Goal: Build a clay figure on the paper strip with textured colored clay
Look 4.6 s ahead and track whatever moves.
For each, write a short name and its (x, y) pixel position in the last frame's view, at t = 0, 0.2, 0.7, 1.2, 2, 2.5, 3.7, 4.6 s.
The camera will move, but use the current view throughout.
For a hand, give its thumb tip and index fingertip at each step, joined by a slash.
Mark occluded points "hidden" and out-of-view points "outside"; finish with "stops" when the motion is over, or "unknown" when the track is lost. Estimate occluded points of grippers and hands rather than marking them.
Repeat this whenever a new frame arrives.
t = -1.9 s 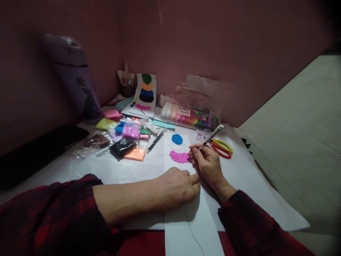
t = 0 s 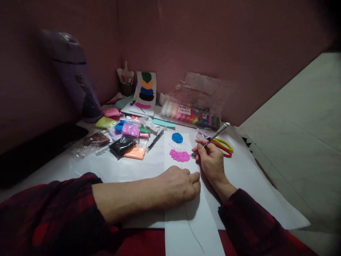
white pen-shaped sculpting tool: (211, 139) (209, 140) (208, 139) (208, 138) (207, 138) (207, 138) (200, 134) (210, 136)
right hand: (198, 143)/(196, 141) (197, 144)/(194, 142) (195, 145)/(193, 145) (195, 145)/(193, 146) (193, 146)/(191, 147) (194, 146)/(192, 147) (205, 139)/(200, 137) (201, 142)/(201, 143)

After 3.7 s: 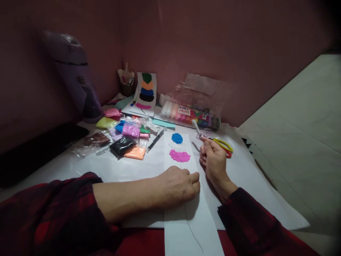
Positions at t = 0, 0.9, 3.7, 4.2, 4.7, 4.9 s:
white paper strip with blue, white and pink clay: (182, 166) (182, 166) (187, 176) (184, 174) (183, 178) (184, 178)
white pen-shaped sculpting tool: (200, 134) (210, 136) hidden hidden (215, 146) (249, 148)
left hand: (190, 187)/(193, 185) (189, 188)/(191, 188) (181, 147)/(178, 147) (179, 146)/(174, 145) (179, 148)/(174, 147) (179, 150)/(172, 148)
right hand: (205, 140)/(200, 138) (201, 142)/(200, 143) (203, 150)/(208, 157) unknown

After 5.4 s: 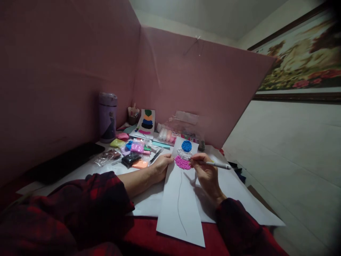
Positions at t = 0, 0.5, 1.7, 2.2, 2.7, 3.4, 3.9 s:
white pen-shaped sculpting tool: (211, 164) (205, 166) (204, 167) stops
left hand: (180, 163)/(182, 158) (181, 165)/(186, 158) (181, 165)/(183, 160) (181, 166)/(180, 162) stops
right hand: (192, 160)/(193, 159) (191, 162)/(190, 163) stops

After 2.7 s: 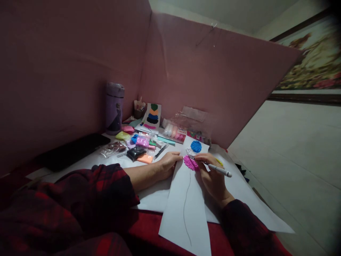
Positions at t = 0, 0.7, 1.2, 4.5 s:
white pen-shaped sculpting tool: (212, 166) (213, 167) (211, 168) (221, 156)
right hand: (199, 160)/(195, 161) (199, 160)/(196, 161) (198, 161)/(195, 162) (206, 154)/(204, 156)

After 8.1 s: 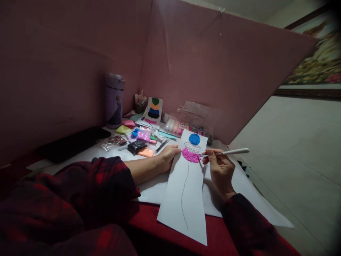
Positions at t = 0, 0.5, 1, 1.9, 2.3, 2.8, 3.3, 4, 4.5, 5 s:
white pen-shaped sculpting tool: (224, 153) (227, 152) (224, 152) (226, 152) (227, 154) (217, 159) (213, 162) stops
right hand: (209, 150)/(206, 153) (211, 150)/(208, 152) (208, 150)/(206, 153) (211, 150)/(209, 152) (210, 151)/(207, 153) (201, 156)/(198, 155) (198, 157)/(194, 156) stops

